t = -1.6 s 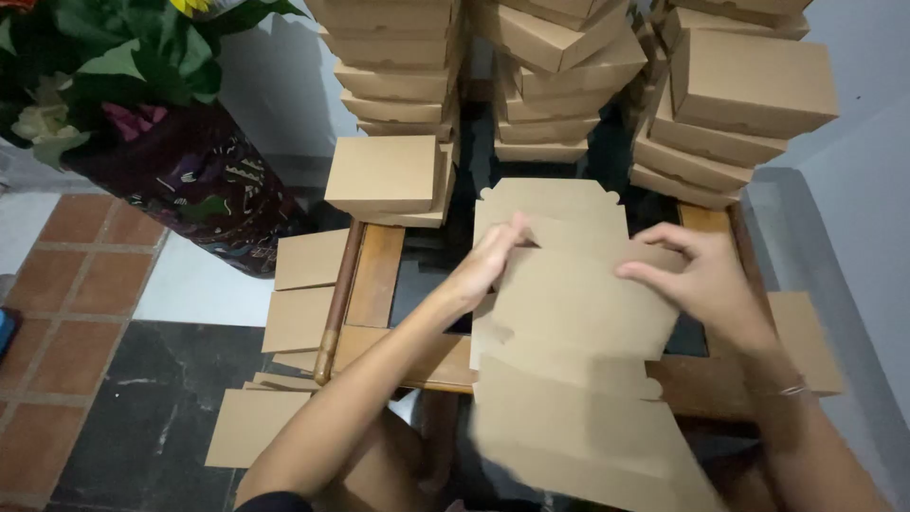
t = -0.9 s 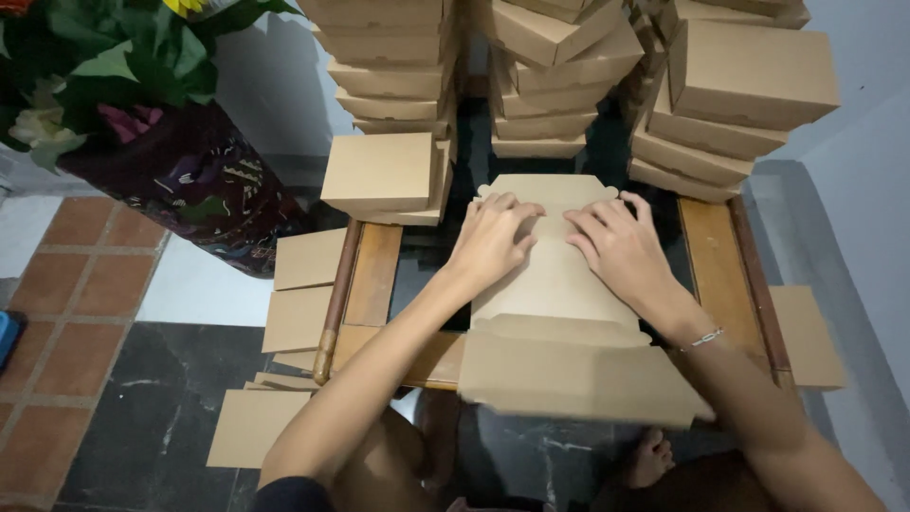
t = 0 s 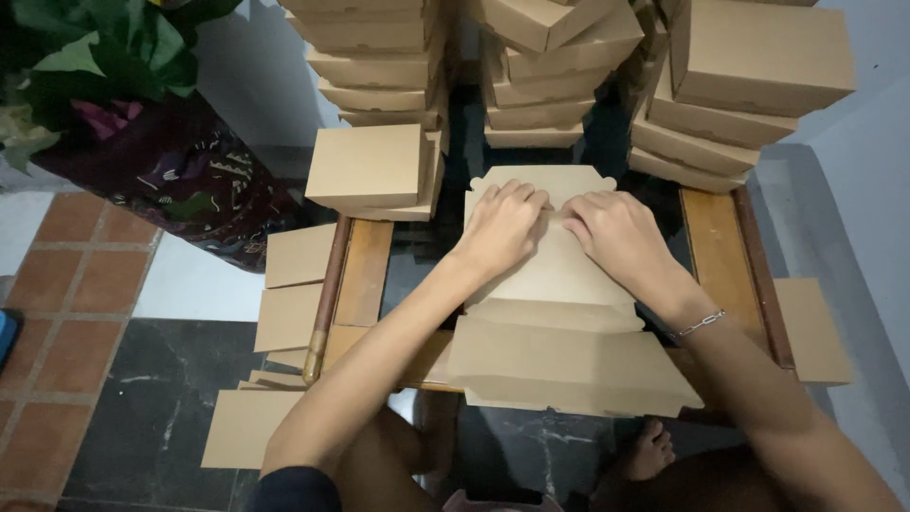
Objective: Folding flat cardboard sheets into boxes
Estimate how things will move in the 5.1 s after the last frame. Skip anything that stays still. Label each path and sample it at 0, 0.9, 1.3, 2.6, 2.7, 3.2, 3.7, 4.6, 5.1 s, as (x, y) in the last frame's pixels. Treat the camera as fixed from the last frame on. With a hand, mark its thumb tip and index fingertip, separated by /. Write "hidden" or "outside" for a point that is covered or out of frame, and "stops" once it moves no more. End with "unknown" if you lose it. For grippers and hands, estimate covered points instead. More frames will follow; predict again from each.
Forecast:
flat brown die-cut cardboard sheet: (552, 304) (553, 310) (553, 310) (556, 321) (556, 321) (558, 335) stops
left hand: (532, 219)/(544, 206) (539, 229)/(541, 226) (537, 229)/(541, 224) (537, 243)/(542, 235) (536, 249)/(540, 236) (565, 285)/(544, 241) (595, 325)/(579, 255) (600, 330)/(577, 253) (600, 334)/(578, 253)
right hand: (566, 223)/(572, 219) (569, 234)/(568, 232) (587, 227)/(588, 217) (580, 244)/(569, 237) (584, 249)/(570, 238) (583, 266)/(567, 244) (602, 261)/(593, 259) (602, 234)/(602, 226) (588, 228)/(583, 227)

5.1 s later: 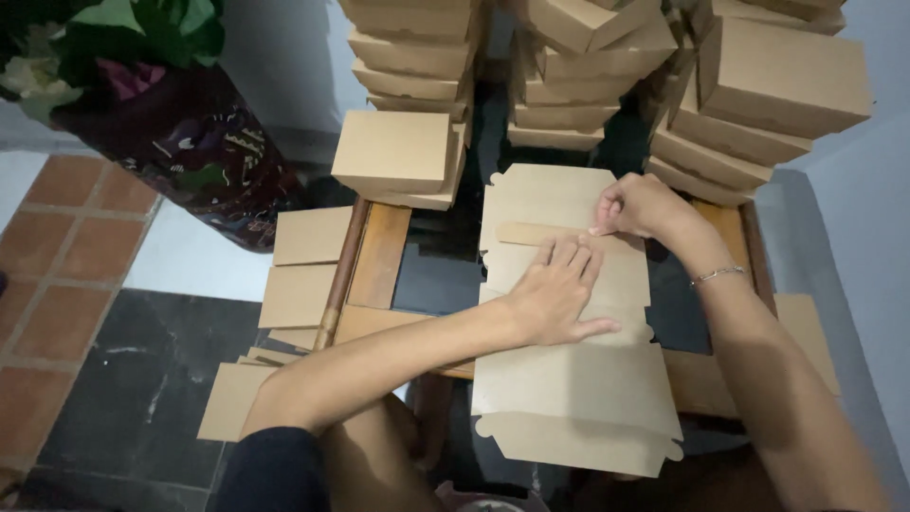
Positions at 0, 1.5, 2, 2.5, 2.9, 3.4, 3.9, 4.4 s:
left hand: (614, 331)/(597, 252) (615, 329)/(592, 258) (620, 325)/(592, 261) (614, 324)/(588, 268) (620, 324)/(588, 261) (619, 324)/(588, 256) (616, 322)/(588, 256) (630, 288)/(592, 266)
right hand: (604, 230)/(599, 228) (560, 223)/(548, 225) (531, 224)/(525, 224) (513, 228)/(528, 220) (521, 231)/(552, 223) (566, 235)/(600, 230) (608, 235)/(648, 238) (631, 247)/(655, 251)

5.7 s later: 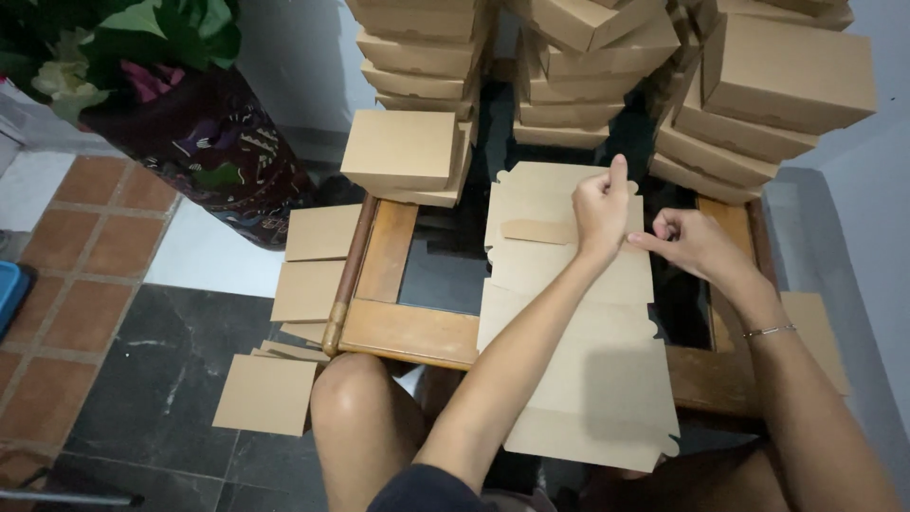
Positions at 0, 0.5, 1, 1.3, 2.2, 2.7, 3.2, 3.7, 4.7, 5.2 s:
flat brown die-cut cardboard sheet: (572, 326) (570, 328) (571, 328) (570, 327) (564, 318) (577, 302) (625, 238) (622, 244) (625, 252) (625, 254)
left hand: (620, 157)/(603, 203) (587, 156)/(578, 202) (559, 150)/(553, 198) (544, 148)/(541, 192) (578, 243)/(549, 218) (531, 204)/(531, 217) (504, 181)/(514, 188) (532, 241)/(525, 198) (506, 292)/(510, 278) (503, 288)/(516, 282)
right hand: (631, 238)/(671, 244) (629, 239)/(671, 245) (629, 238)/(673, 246) (630, 238)/(670, 246) (657, 243)/(672, 254) (675, 247)/(674, 255) (754, 217)/(743, 208) (781, 191)/(814, 169) (548, 305)/(548, 282) (528, 311)/(535, 285)

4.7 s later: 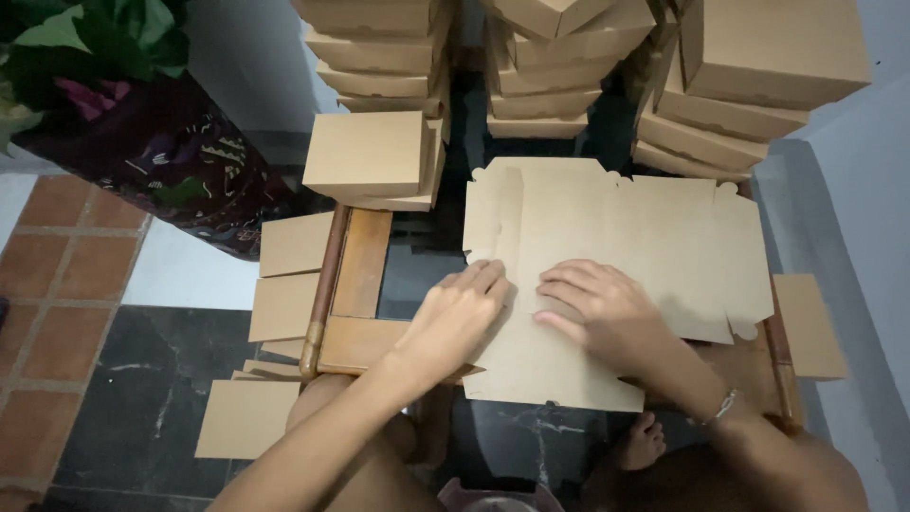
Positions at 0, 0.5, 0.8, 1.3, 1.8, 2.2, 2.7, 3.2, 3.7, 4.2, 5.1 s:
left hand: (496, 306)/(499, 291) (493, 303)/(505, 295) (505, 330)/(510, 330) (508, 331)/(509, 326) (505, 318)/(508, 304) (507, 310)/(508, 295) (511, 309)/(521, 287) (503, 317)/(515, 297) (491, 302)/(512, 300) (492, 301)/(506, 306) (515, 321)/(509, 298)
right hand: (541, 318)/(540, 293) (520, 326)/(526, 298) (515, 332)/(521, 316) (522, 333)/(530, 331) (525, 318)/(532, 320) (521, 315)/(526, 300) (526, 319)/(535, 301) (522, 322)/(536, 304) (506, 324)/(531, 300) (494, 323)/(526, 293) (525, 327)/(561, 300)

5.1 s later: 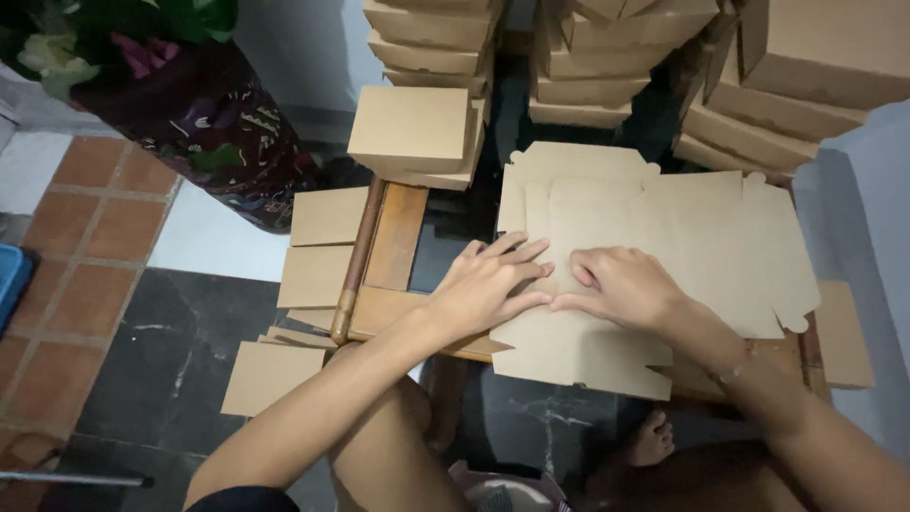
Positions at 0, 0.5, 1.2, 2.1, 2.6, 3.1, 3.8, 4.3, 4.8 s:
flat brown die-cut cardboard sheet: (653, 255) (657, 254) (674, 255) (607, 253) (604, 253) (603, 257) (601, 243) (608, 247) (608, 247)
left hand: (548, 302)/(543, 280) (556, 301)/(540, 241) (553, 283)/(550, 228) (528, 329)/(521, 298) (529, 329)/(523, 295) (519, 325)/(519, 298) (500, 271)/(498, 270) (522, 309)/(516, 296) (513, 296)/(520, 291)
right hand: (556, 310)/(593, 286) (606, 355)/(629, 329) (712, 330)/(701, 310) (611, 352)/(613, 321) unknown

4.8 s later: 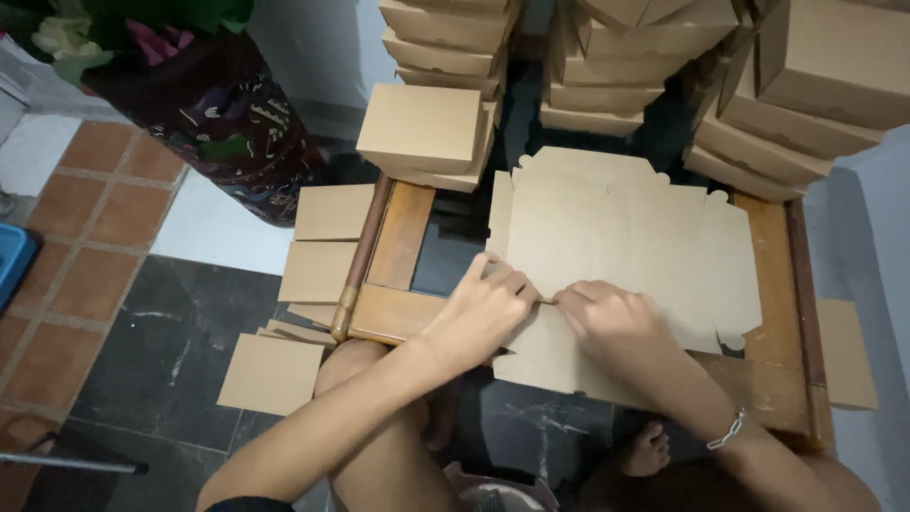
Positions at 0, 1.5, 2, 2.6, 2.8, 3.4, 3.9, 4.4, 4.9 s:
left hand: (519, 304)/(526, 300) (539, 305)/(568, 253) (533, 298)/(561, 254) (536, 284)/(561, 260) (537, 285)/(560, 256) (538, 275)/(547, 239) stops
right hand: (561, 305)/(569, 313) (565, 298)/(580, 267) (579, 309)/(589, 270) (555, 303)/(576, 272) (546, 301)/(566, 266) (521, 297)/(542, 248) (516, 297)/(540, 249) stops

